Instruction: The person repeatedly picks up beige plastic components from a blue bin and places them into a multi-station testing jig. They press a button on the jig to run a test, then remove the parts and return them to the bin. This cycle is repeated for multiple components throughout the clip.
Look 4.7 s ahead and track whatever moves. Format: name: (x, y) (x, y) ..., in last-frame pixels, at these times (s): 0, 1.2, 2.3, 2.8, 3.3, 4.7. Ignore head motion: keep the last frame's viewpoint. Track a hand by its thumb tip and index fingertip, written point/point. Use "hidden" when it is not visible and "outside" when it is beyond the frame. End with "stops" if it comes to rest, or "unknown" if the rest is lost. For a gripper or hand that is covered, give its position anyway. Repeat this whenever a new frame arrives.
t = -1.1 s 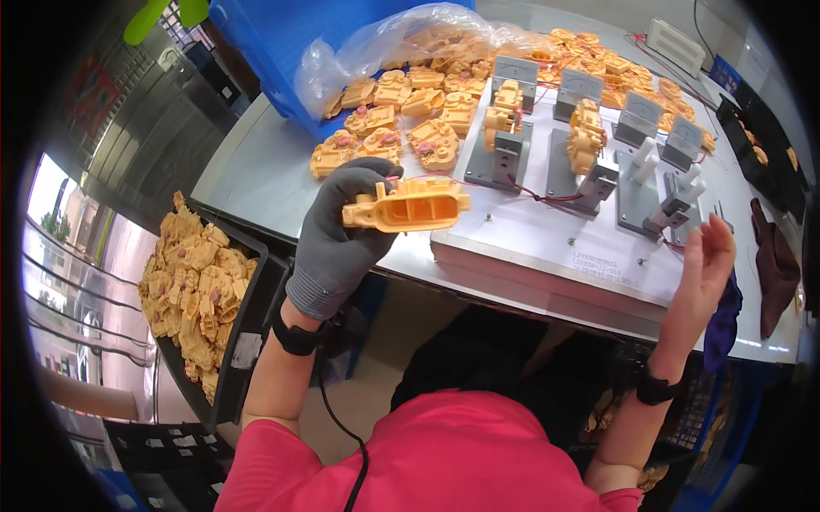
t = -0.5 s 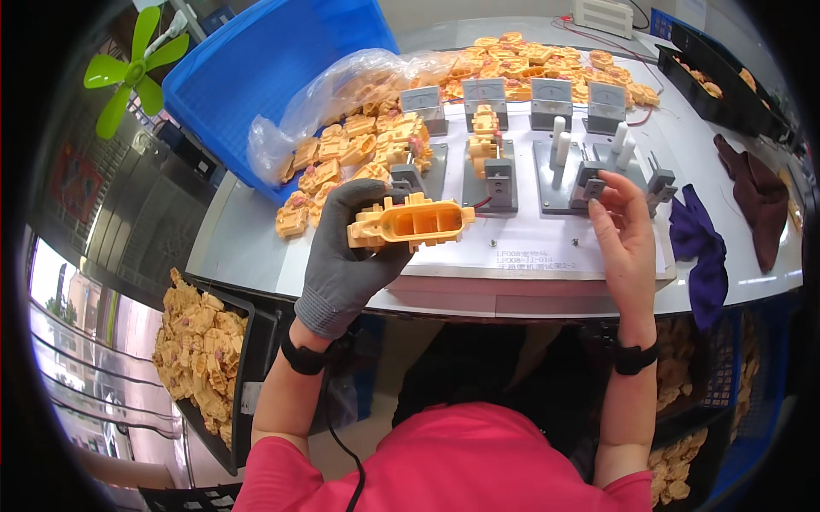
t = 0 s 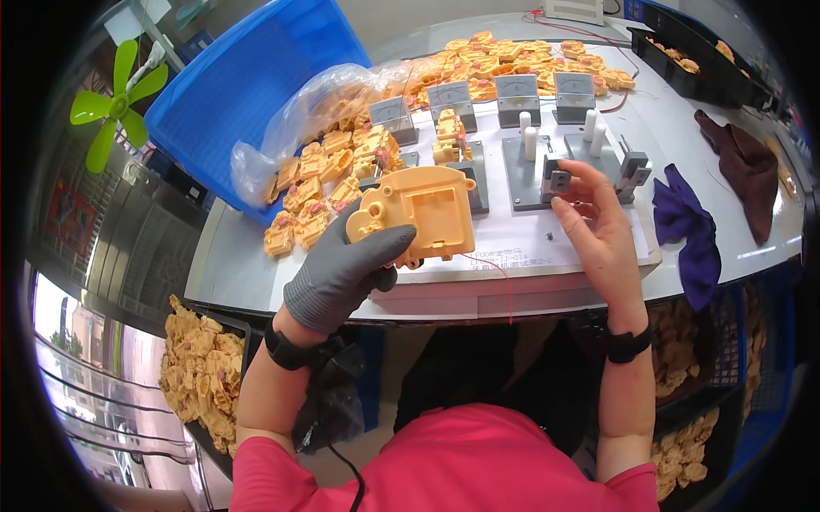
beige plastic gearbox component: (416, 215) (473, 96) (531, 138) stops
left hand: (404, 224)/(407, 209) (450, 119)/(453, 88) (424, 225)/(462, 149) (334, 285)/(331, 269) (360, 273)/(358, 270) (372, 269)/(367, 266)
right hand: (558, 206)/(564, 166) (552, 217)/(559, 193) (571, 199)/(577, 192) (570, 209)/(570, 222) (576, 222)/(577, 230) (613, 207)/(611, 210)

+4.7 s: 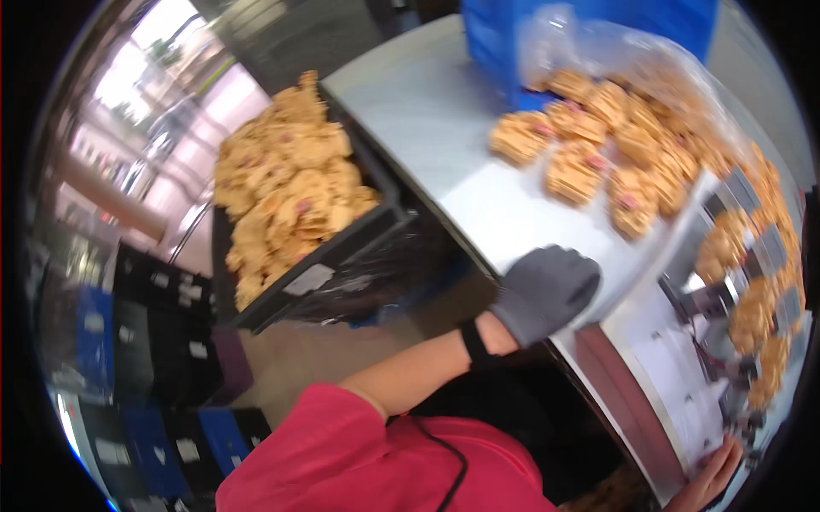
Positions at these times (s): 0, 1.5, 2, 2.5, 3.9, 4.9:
left hand: (588, 284)/(587, 278) (548, 282)/(552, 253) (551, 280)/(555, 258) (564, 275)/(570, 268) (632, 320)/(634, 296) (621, 333)/(632, 317)
right hand: (728, 445)/(724, 440) (691, 448)/(704, 438) (697, 445)/(704, 438) (674, 421)/(695, 405) (677, 387)/(693, 390) (670, 407)/(691, 397)

